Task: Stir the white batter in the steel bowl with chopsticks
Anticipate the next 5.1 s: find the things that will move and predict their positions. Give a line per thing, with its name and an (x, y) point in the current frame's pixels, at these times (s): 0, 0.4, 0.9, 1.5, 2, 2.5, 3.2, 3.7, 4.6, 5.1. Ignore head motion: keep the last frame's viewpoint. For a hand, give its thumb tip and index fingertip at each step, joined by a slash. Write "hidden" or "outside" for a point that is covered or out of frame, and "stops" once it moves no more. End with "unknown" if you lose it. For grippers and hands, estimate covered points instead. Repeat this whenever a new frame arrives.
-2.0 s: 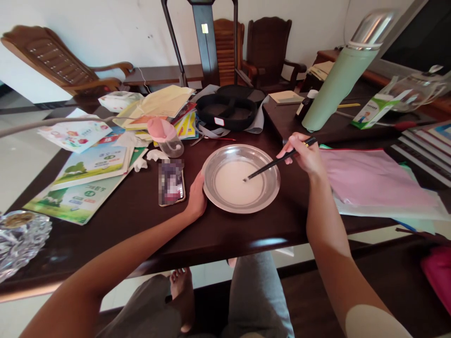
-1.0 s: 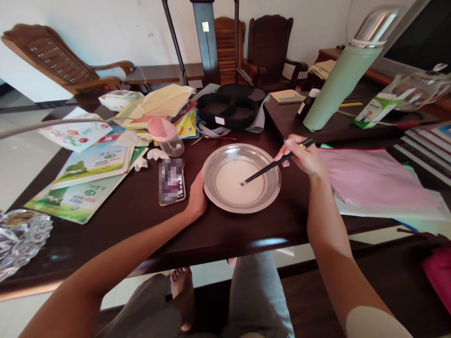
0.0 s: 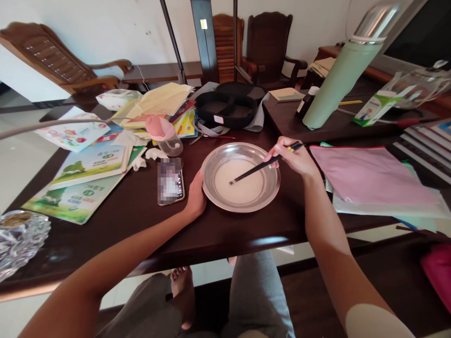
pair of black chopsticks: (267, 163) (271, 163) (264, 163) (269, 155) (275, 155) (278, 155) (269, 163) stops
right hand: (276, 145)/(278, 154) (278, 142)/(281, 154) (274, 146)/(277, 155) (277, 141)/(281, 152) (281, 138)/(285, 150) (283, 136)/(288, 149) (276, 145)/(280, 155) stops

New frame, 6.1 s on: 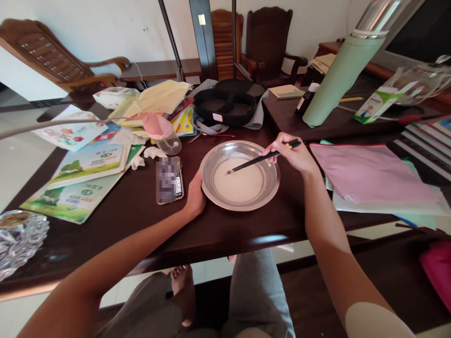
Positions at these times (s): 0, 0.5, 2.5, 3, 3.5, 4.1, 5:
pair of black chopsticks: (264, 157) (264, 157) (263, 157) (266, 155) (267, 154) (280, 154) (281, 154)
right hand: (272, 143)/(276, 152) (271, 143)/(275, 151) (271, 141)/(275, 152) (273, 139)/(278, 150) (274, 138)/(278, 150) (287, 132)/(288, 146) (285, 132)/(287, 147)

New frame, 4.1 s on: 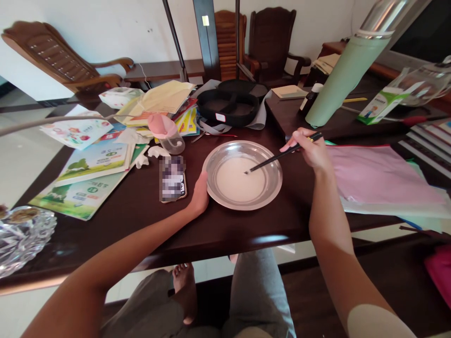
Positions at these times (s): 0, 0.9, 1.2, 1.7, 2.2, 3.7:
pair of black chopsticks: (283, 154) (284, 153) (268, 158) (268, 158) (269, 158) (266, 160)
right hand: (290, 132)/(291, 146) (288, 132)/(290, 147) (276, 140)/(279, 152) stops

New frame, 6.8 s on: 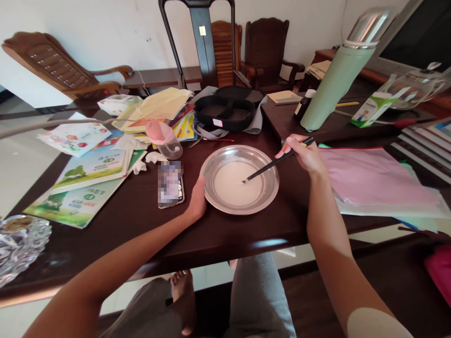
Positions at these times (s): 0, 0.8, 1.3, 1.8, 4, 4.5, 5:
pair of black chopsticks: (279, 161) (263, 161) (266, 159) (268, 159) (271, 167) (266, 168) (267, 167)
right hand: (282, 138)/(283, 153) (268, 146)/(272, 156) (272, 143)/(275, 154) (273, 143)/(276, 155) (277, 144)/(279, 158) (271, 148)/(273, 160) (273, 146)/(275, 158)

